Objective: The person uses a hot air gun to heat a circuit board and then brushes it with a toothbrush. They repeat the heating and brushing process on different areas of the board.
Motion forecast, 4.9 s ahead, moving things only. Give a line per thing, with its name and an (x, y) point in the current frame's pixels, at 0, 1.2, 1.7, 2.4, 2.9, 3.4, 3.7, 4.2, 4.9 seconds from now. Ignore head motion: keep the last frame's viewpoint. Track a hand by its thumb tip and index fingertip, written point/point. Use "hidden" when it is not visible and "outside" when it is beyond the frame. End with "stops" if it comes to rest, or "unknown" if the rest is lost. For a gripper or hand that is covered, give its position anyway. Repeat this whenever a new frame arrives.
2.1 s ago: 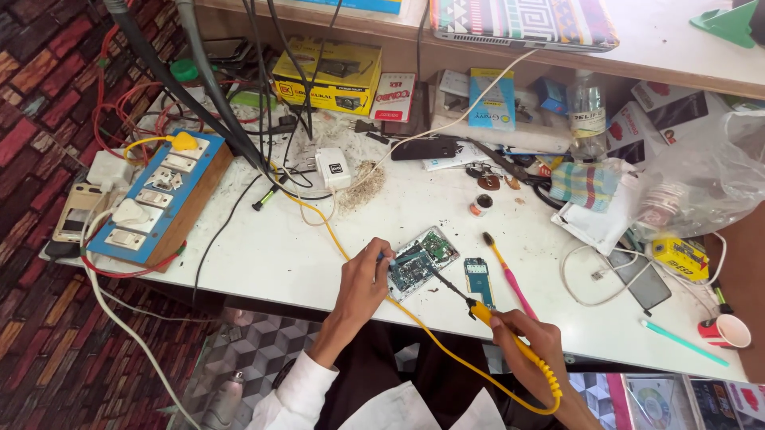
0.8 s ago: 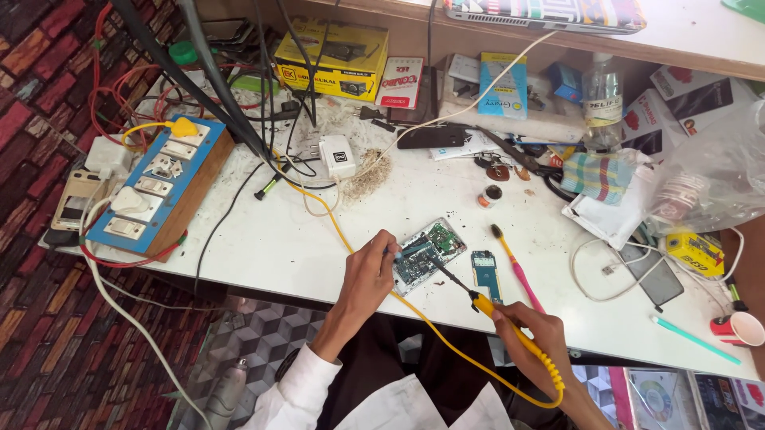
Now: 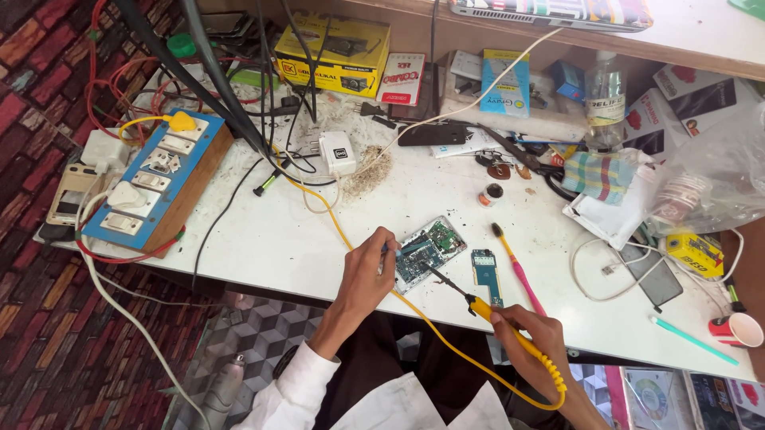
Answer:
yellow soldering iron: (482, 309) (477, 309) (477, 321) (488, 312) (497, 306) stops
right hand: (495, 317)/(493, 316) (489, 318)/(490, 315) (492, 326)/(490, 325) (505, 317)/(503, 320) (513, 312)/(510, 312) (511, 313)/(509, 313) (509, 312)/(506, 314) (508, 312)/(504, 311) (513, 312)/(510, 312)

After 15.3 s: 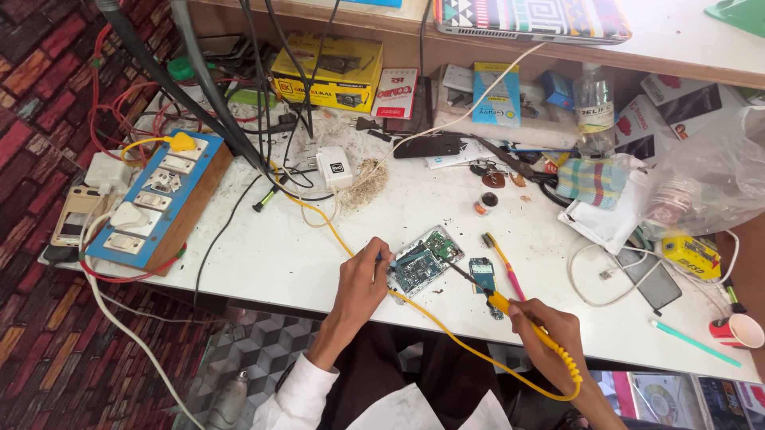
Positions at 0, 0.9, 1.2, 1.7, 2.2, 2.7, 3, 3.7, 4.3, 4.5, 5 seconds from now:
yellow soldering iron: (500, 302) (496, 305) (496, 306) (497, 305) (495, 309) (504, 303) (529, 266) outside outside outside hidden
small blue screwdriver: (378, 262) (378, 263) (378, 262) (379, 263) (378, 263) (376, 265) (376, 267) (379, 261) (375, 293) stops
left hand: (386, 259)/(383, 256) (385, 261)/(383, 256) (385, 261)/(383, 257) (385, 261)/(383, 258) (386, 261)/(383, 258) (385, 262)/(383, 257) (384, 262)/(382, 258) (383, 267)/(382, 266) (388, 283)/(373, 302) (387, 282)/(371, 302) (387, 276)/(370, 296)
right hand: (512, 312)/(511, 311) (508, 311)/(505, 310) (509, 311)/(506, 311) (508, 311)/(506, 310) (508, 315)/(505, 315) (517, 309)/(515, 312) (547, 275)/(543, 275) outside outside outside outside

